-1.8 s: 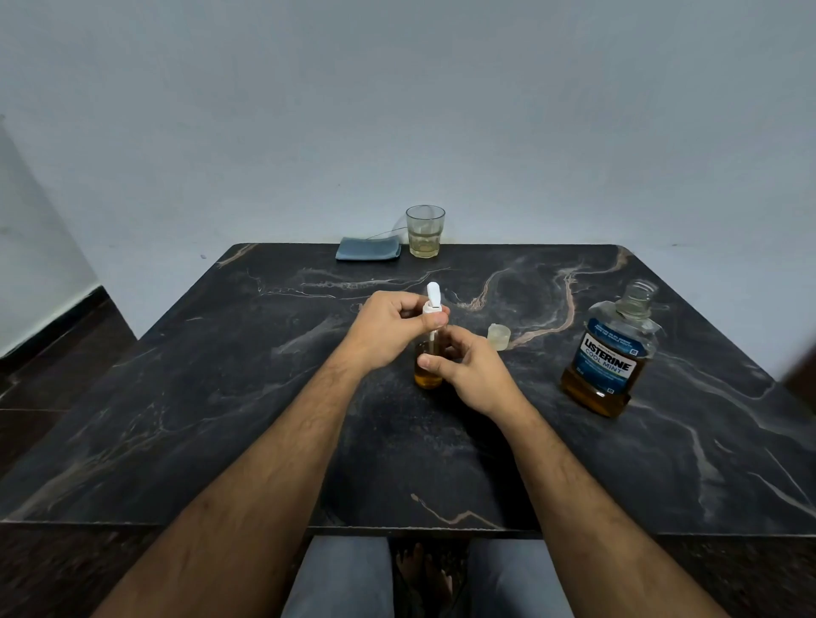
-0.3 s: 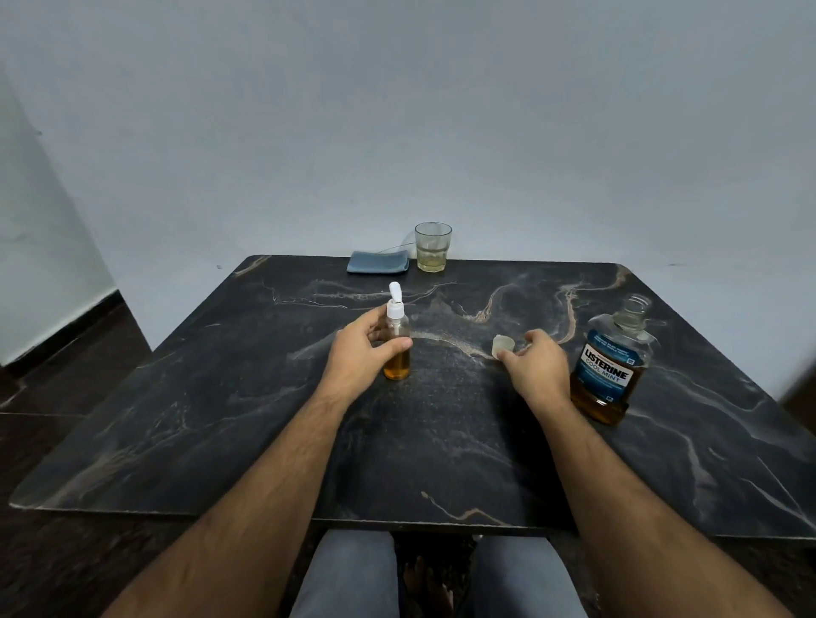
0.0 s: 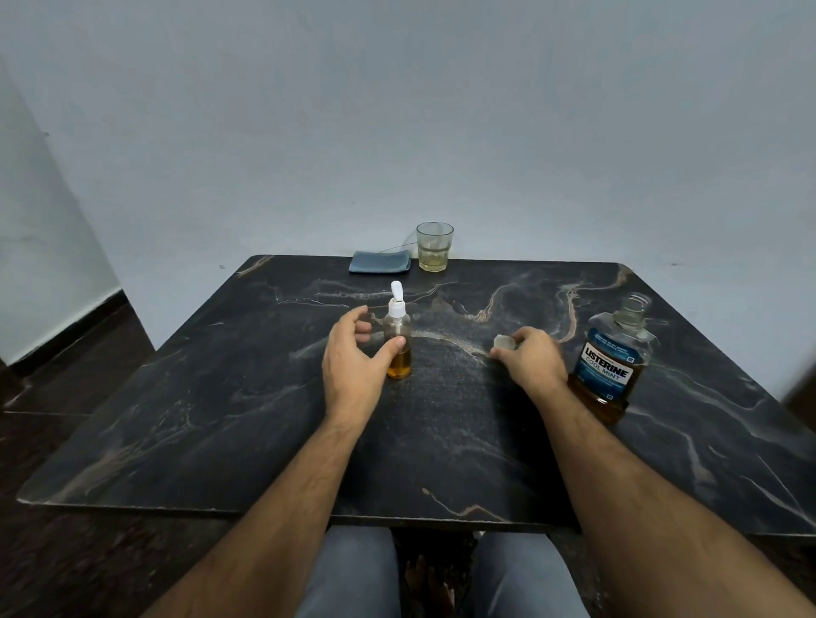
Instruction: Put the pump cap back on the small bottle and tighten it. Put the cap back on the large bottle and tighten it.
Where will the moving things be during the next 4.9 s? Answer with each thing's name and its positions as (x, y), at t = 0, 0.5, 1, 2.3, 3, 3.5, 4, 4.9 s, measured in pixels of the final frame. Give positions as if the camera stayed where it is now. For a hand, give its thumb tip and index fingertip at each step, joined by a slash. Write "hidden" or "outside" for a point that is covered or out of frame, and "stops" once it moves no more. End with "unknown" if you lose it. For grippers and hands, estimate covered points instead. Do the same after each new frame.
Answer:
large Listerine bottle: (611, 364) (611, 364) (624, 365) (540, 346) stops
translucent Listerine cap: (505, 343) (563, 268) (690, 261) (551, 289) (545, 302) hidden hidden (554, 292)
left hand: (400, 338)/(366, 306) (512, 368)/(504, 340) (616, 372)/(602, 327) (538, 347)/(531, 324) (536, 347)/(532, 325) (534, 351)/(523, 326) (535, 352)/(521, 327) (505, 347)/(516, 328)
right hand: (492, 348)/(505, 347) (554, 274)/(561, 252) (664, 262)/(684, 247) (545, 302)/(538, 270) (520, 277)/(558, 290) (515, 279)/(544, 283) (528, 263)/(542, 285) (534, 376)/(545, 350)

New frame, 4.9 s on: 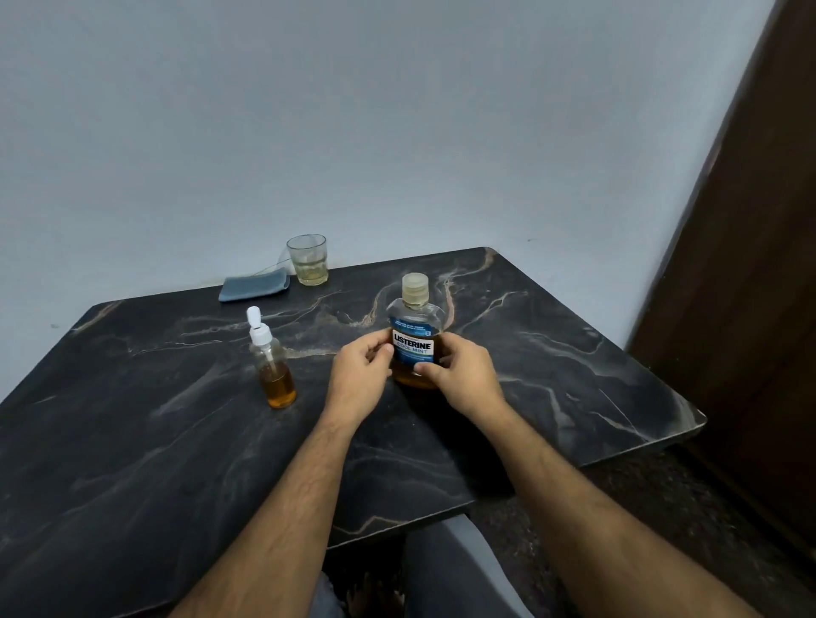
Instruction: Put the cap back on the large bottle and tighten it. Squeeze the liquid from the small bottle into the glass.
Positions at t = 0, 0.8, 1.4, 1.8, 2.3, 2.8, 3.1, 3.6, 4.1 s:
small clear pump bottle: (272, 371) (272, 371) (272, 371) (272, 371) (272, 370) (293, 367) (334, 350) (367, 294) (374, 298)
large Listerine bottle: (414, 342) (499, 332) stops
translucent Listerine cap: (414, 287) (505, 277) stops
left hand: (384, 348)/(392, 326) (468, 356)/(481, 316) (376, 365)/(380, 344) (273, 394)/(282, 378) (248, 382)/(254, 350) (257, 382)/(264, 348) (274, 364)/(276, 338) (309, 285)/(283, 268) (333, 257)/(291, 251)
right hand: (416, 369)/(423, 342) (493, 356)/(510, 341) (411, 357)/(422, 359) (348, 358)/(348, 358) (289, 365)/(283, 334) (281, 372)/(303, 350) (320, 339)/(336, 332) (358, 287)/(373, 280) (365, 295)/(378, 290)

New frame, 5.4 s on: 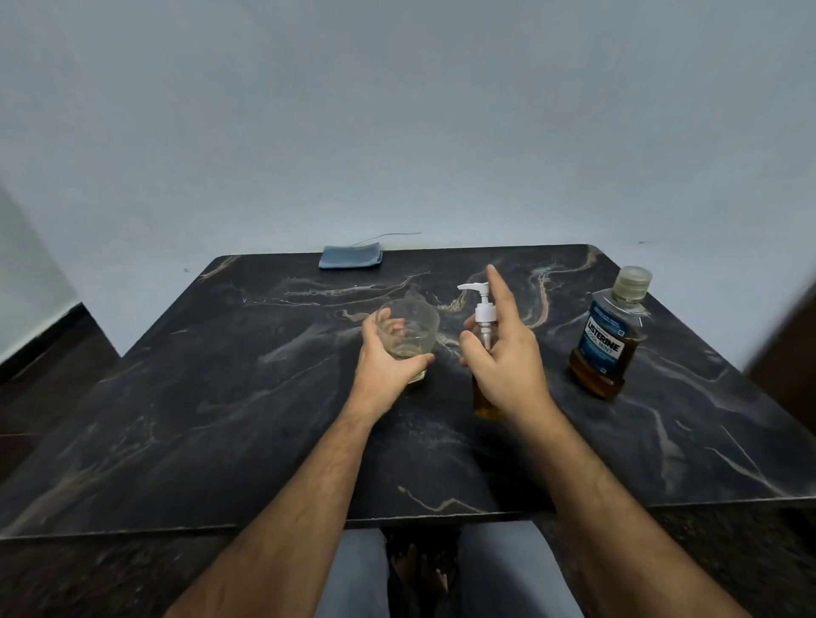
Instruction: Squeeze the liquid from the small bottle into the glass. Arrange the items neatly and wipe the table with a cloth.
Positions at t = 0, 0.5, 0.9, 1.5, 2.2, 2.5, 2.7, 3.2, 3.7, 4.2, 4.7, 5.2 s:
small clear pump bottle: (486, 359) (464, 354) (455, 348) (451, 344) (470, 340) (479, 349) (483, 351) (482, 356) (482, 356) (474, 294) (455, 237) (450, 231)
clear drinking glass: (409, 334) (408, 335) (406, 336) (406, 337) (406, 338) (406, 337) (405, 337) (407, 337) (405, 339) (397, 280) (405, 230) (408, 237)
left hand: (437, 360)/(391, 313) (437, 360)/(392, 314) (439, 361)/(392, 314) (441, 359)/(392, 313) (436, 363)/(391, 316) (435, 364)/(392, 316) (435, 363)/(390, 315) (439, 365)/(383, 316) (430, 367)/(399, 320) (415, 298)/(381, 265) (419, 242)/(389, 222) (420, 246)/(393, 228)
right hand: (465, 332)/(490, 261) (444, 340)/(445, 280) (434, 341)/(434, 285) (435, 339)/(431, 279) (457, 339)/(475, 270) (464, 349)/(485, 283) (462, 349)/(488, 294) (479, 374)/(481, 333) (472, 379)/(479, 347) (459, 312)/(475, 293) (444, 245)/(460, 236) (440, 238)/(457, 230)

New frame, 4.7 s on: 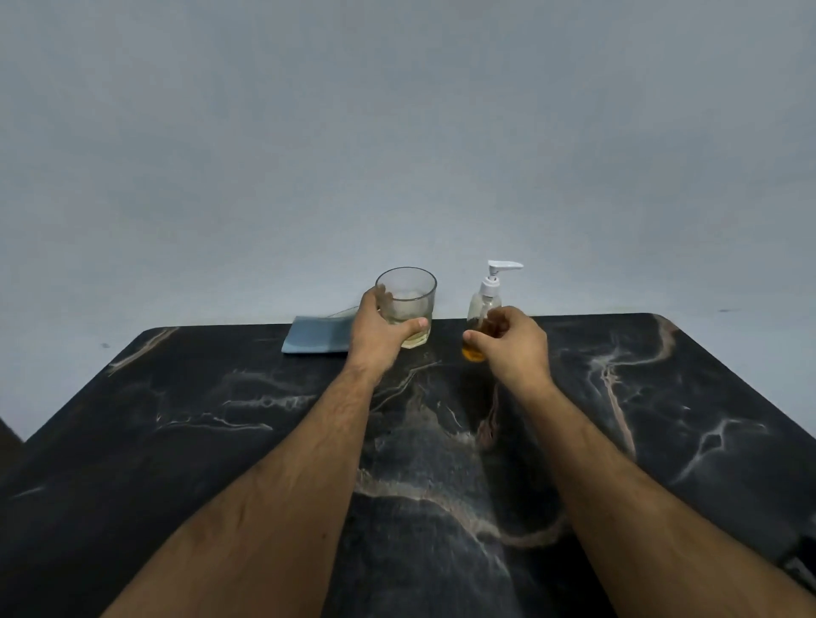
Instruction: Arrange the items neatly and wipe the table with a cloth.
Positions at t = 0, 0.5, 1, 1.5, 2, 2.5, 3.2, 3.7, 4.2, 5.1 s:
small clear pump bottle: (482, 319) (469, 301) stops
large Listerine bottle: (803, 564) (803, 564) (803, 564) (803, 564) (803, 564) (803, 564) (774, 581) (733, 529) (578, 351) (541, 288)
translucent Listerine cap: outside outside outside outside outside outside outside outside (604, 288) (552, 240)
left hand: (427, 323)/(384, 289) (427, 321)/(390, 291) (429, 325)/(389, 294) (428, 361)/(397, 319) (553, 545)/(524, 471) (743, 607)/(707, 516) (729, 601)/(731, 541) (696, 553)/(682, 500) (552, 357)/(537, 334) (527, 325)/(520, 287)
right hand: (465, 330)/(487, 313) (455, 310)/(478, 297) (456, 314)/(480, 301) (479, 379)/(522, 342) (619, 570)/(639, 515) outside outside (784, 570)/(769, 516) (603, 362)/(601, 337) (560, 300)/(568, 279)

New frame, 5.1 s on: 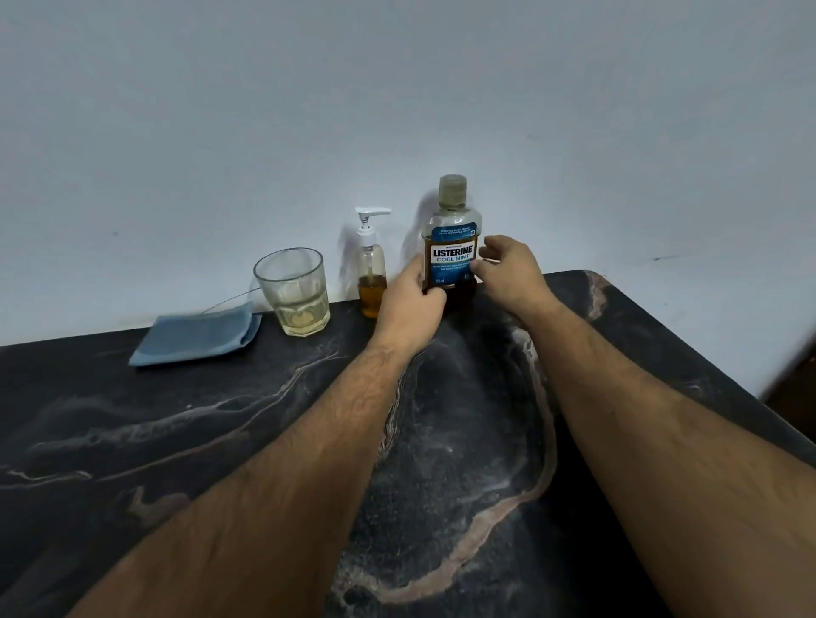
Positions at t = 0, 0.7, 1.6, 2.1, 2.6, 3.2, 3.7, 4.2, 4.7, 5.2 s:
folded blue cloth: (195, 336) (195, 336) (193, 334) (145, 367) outside hidden outside hidden outside outside
left hand: (435, 298)/(426, 254) (165, 464)/(152, 397) (144, 334)/(134, 349) (98, 379)/(94, 402) outside outside outside outside outside outside
right hand: (474, 264)/(484, 239) (295, 435)/(314, 391) (236, 326)/(245, 345) (201, 352)/(204, 368) outside unknown

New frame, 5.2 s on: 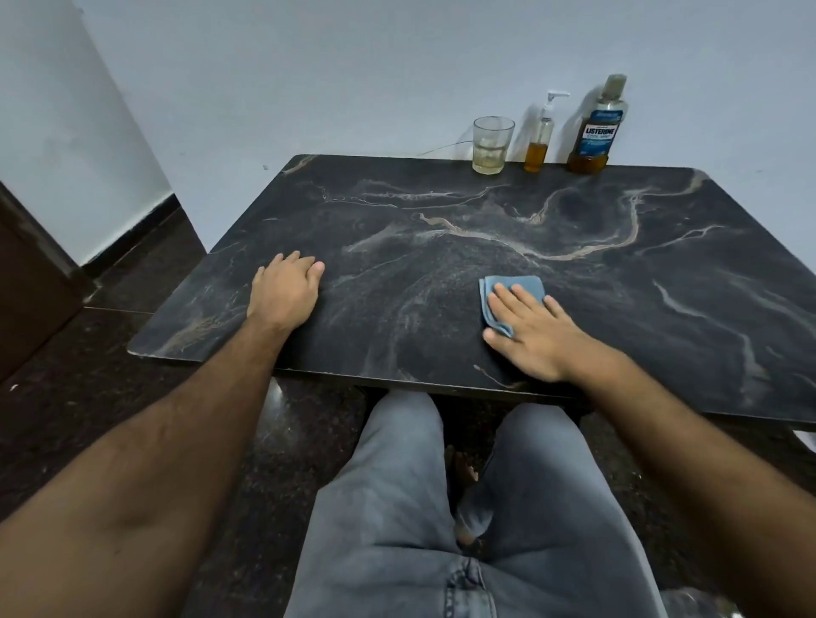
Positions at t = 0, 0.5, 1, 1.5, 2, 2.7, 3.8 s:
folded blue cloth: (511, 299) (591, 291) (437, 237) (351, 318) (382, 370) (484, 262) (432, 156)
left hand: (314, 264)/(312, 265) (345, 252)/(339, 247) (330, 244)/(331, 238) (309, 236)/(326, 236) (319, 248)/(339, 249) (433, 251)/(441, 266) (400, 161)/(400, 155)
right hand: (484, 330)/(491, 291) (564, 316)/(570, 282) (407, 259)/(418, 234) (339, 358)/(332, 322) (385, 407)/(367, 374) (517, 231)/(501, 243) (460, 170)/(461, 164)

